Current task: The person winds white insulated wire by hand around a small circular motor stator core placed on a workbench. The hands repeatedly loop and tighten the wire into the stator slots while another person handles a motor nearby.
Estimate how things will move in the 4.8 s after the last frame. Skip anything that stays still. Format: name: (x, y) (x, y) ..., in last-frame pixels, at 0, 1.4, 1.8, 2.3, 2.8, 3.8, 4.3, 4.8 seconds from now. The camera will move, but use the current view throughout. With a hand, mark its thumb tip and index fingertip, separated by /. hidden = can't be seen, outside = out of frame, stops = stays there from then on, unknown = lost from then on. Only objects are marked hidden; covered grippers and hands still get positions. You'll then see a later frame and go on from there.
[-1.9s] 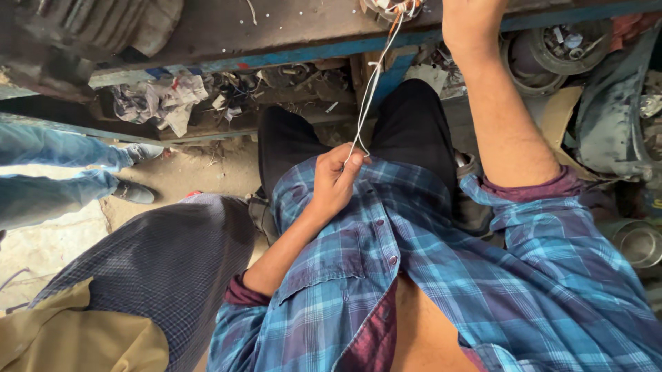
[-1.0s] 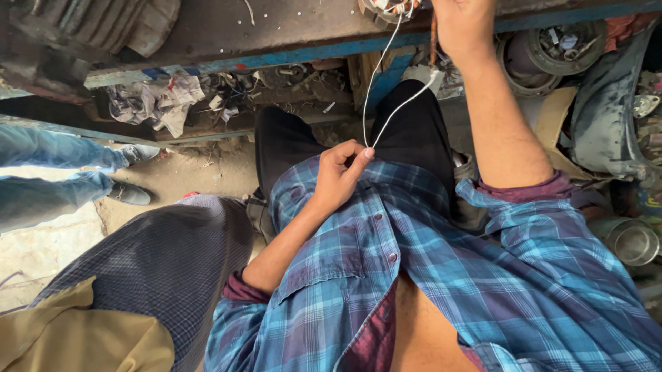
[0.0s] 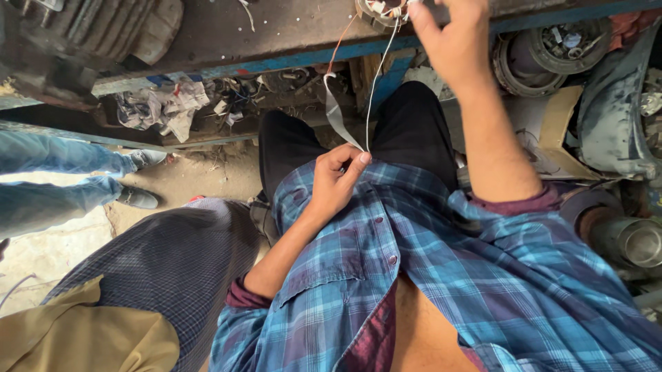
white wire with a thin copper tip: (366, 145) (362, 80) (396, 40) (393, 59) (389, 45) (376, 55) (455, 77) (464, 98)
left hand: (368, 154)/(364, 163) (352, 32)/(341, 41) (392, 43)/(376, 36) (395, 15)/(384, 18) (388, 16)/(376, 20) outside (452, 5)/(426, 30) (456, 21)/(454, 13)
right hand: (415, 17)/(422, 1) (504, 146)/(506, 147) (461, 131)/(470, 123) (397, 79)/(401, 64) (388, 47)/(385, 51) (389, 44)/(382, 52) (457, 100)/(461, 105) (469, 122)/(473, 127)

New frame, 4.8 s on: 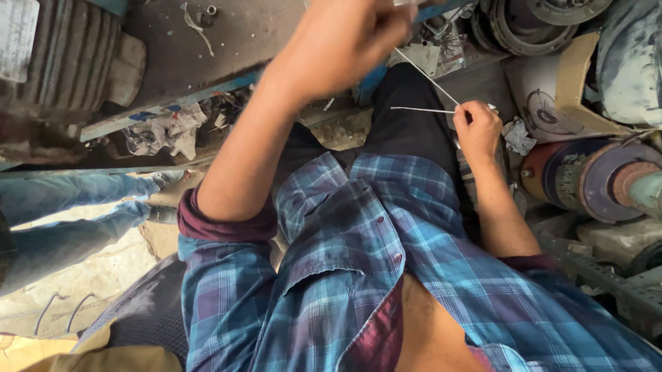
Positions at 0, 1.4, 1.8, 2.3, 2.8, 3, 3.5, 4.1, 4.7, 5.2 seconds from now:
white wire with a thin copper tip: (437, 86) (395, 76) (402, 105) (395, 111) (420, 71) (417, 75) (460, 56) (397, 94) (390, 99) (389, 97)
left hand: (395, 18)/(391, 11) (357, 25)/(354, 11) (345, 26)/(341, 10) unknown
right hand: (456, 106)/(461, 110) (415, 93)/(427, 74) (408, 127)/(407, 144) (400, 124)/(398, 137) (442, 86)/(425, 97) (439, 87)/(423, 97) (523, 81)/(495, 94) (470, 107)/(452, 133) (441, 96)/(441, 126) (446, 95)/(445, 125)

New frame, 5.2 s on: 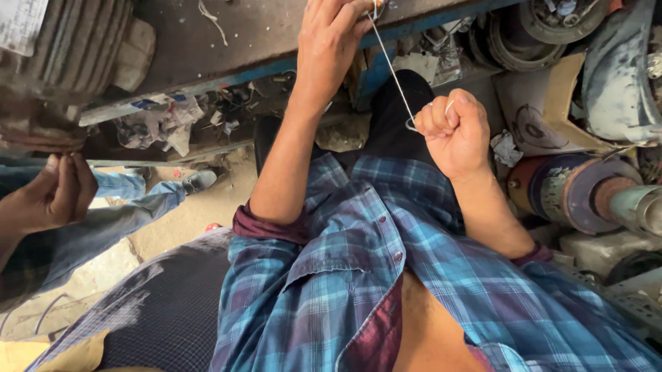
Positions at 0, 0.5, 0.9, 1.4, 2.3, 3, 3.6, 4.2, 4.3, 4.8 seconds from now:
white wire with a thin copper tip: (402, 95) (398, 102) (397, 116) (403, 116) (375, 101) (368, 109) (384, 134) (384, 138) (385, 135) (372, 142)
left hand: (370, 24)/(367, 5) (372, 16)/(365, 8) (393, 141)/(385, 98) (424, 172)/(432, 137) (258, 139)/(254, 152) (426, 173)/(415, 164) (372, 113)/(375, 108) (376, 95)/(384, 96) (375, 95)/(383, 96) (386, 86)/(372, 66)
right hand: (460, 96)/(456, 125) (456, 103)/(453, 134) (471, 129)/(444, 144) (487, 82)/(455, 103) (426, 101)/(432, 93) (389, 131)/(382, 125) (416, 113)/(407, 108) (411, 95)/(410, 88) (408, 98)/(407, 90) (417, 82)/(420, 76)

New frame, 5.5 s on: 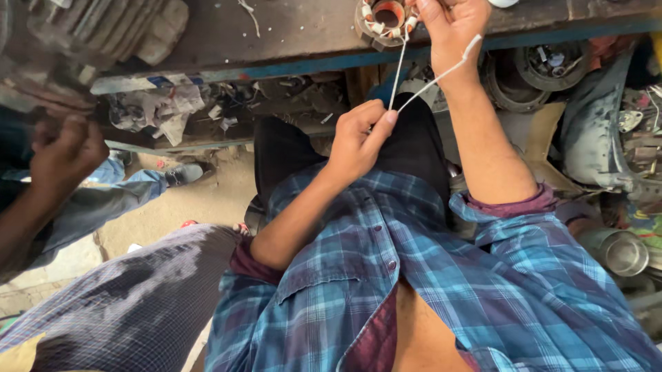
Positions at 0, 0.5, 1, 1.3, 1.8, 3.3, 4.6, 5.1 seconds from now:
white wire with a thin copper tip: (398, 109) (418, 100) (339, 119) (340, 109) (345, 120) (434, 30) (449, 83) (409, 71)
left hand: (389, 114)/(377, 133) (420, 107)/(414, 126) (337, 84)/(336, 111) (329, 86)/(330, 112) (327, 86)/(329, 112) (413, 23)/(419, 40) outside (473, 22)/outside
right hand: outside (421, 2)/outside outside/(425, 9) outside/(438, 14) outside/(423, 2) (389, 57)/(379, 76) (538, 170)/(553, 175) (391, 107)/(392, 94)

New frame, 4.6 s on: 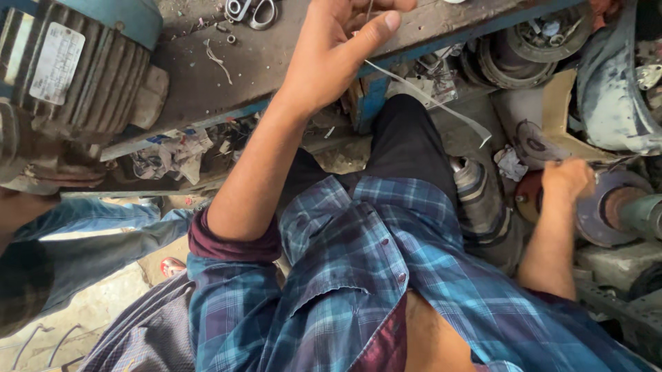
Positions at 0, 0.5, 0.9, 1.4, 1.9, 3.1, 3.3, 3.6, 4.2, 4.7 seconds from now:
white wire with a thin copper tip: (419, 91) (381, 98) (398, 79) (408, 67) (399, 92) (430, 123) (432, 119) (386, 119) stops
left hand: (392, 18)/outside (410, 41)/outside (391, 25)/outside (411, 68)/(433, 38) (401, 51)/(429, 12) (351, 58)/(346, 39) (352, 60)/(349, 43) (354, 61)/(350, 41) (352, 61)/(346, 37) (353, 61)/(345, 51)
right hand: (546, 151)/(563, 154) (373, 121)/(372, 108) (423, 124)/(420, 125) (366, 84)/(368, 82) (387, 93)/(389, 110) (474, 134)/(475, 145) (471, 140)/(475, 145) (449, 106)/(457, 102) (363, 56)/(362, 40) (362, 43)/(363, 37)

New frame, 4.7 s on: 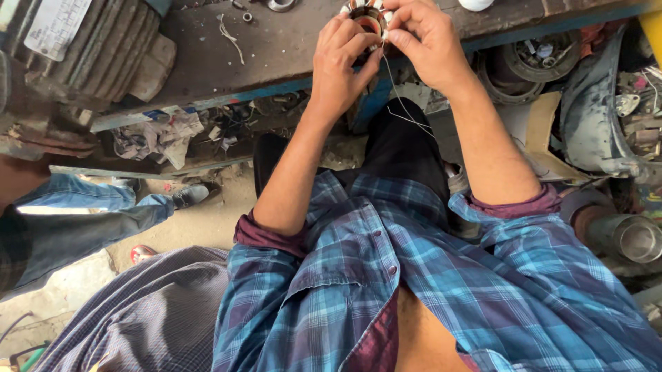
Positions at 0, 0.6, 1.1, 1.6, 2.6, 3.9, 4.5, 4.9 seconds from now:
white wire with a thin copper tip: (408, 114) (408, 114) (408, 114) (387, 103) (402, 85) (435, 94) (331, 138) (338, 127)
left hand: (380, 50)/(375, 39) (376, 51)/(374, 43) (371, 54)/(379, 40) (379, 52)/(378, 39) (381, 71)/(380, 28) (410, 183)/(413, 169) (253, 145)/(241, 152) (340, 159)/(330, 156)
right hand: (391, 34)/(392, 28) (388, 48)/(388, 40) (417, 35)/(418, 31) (379, 120)/(374, 114) (415, 107)/(410, 125) (470, 109)/(446, 119) (383, 115)/(388, 98) (344, 165)/(346, 172)

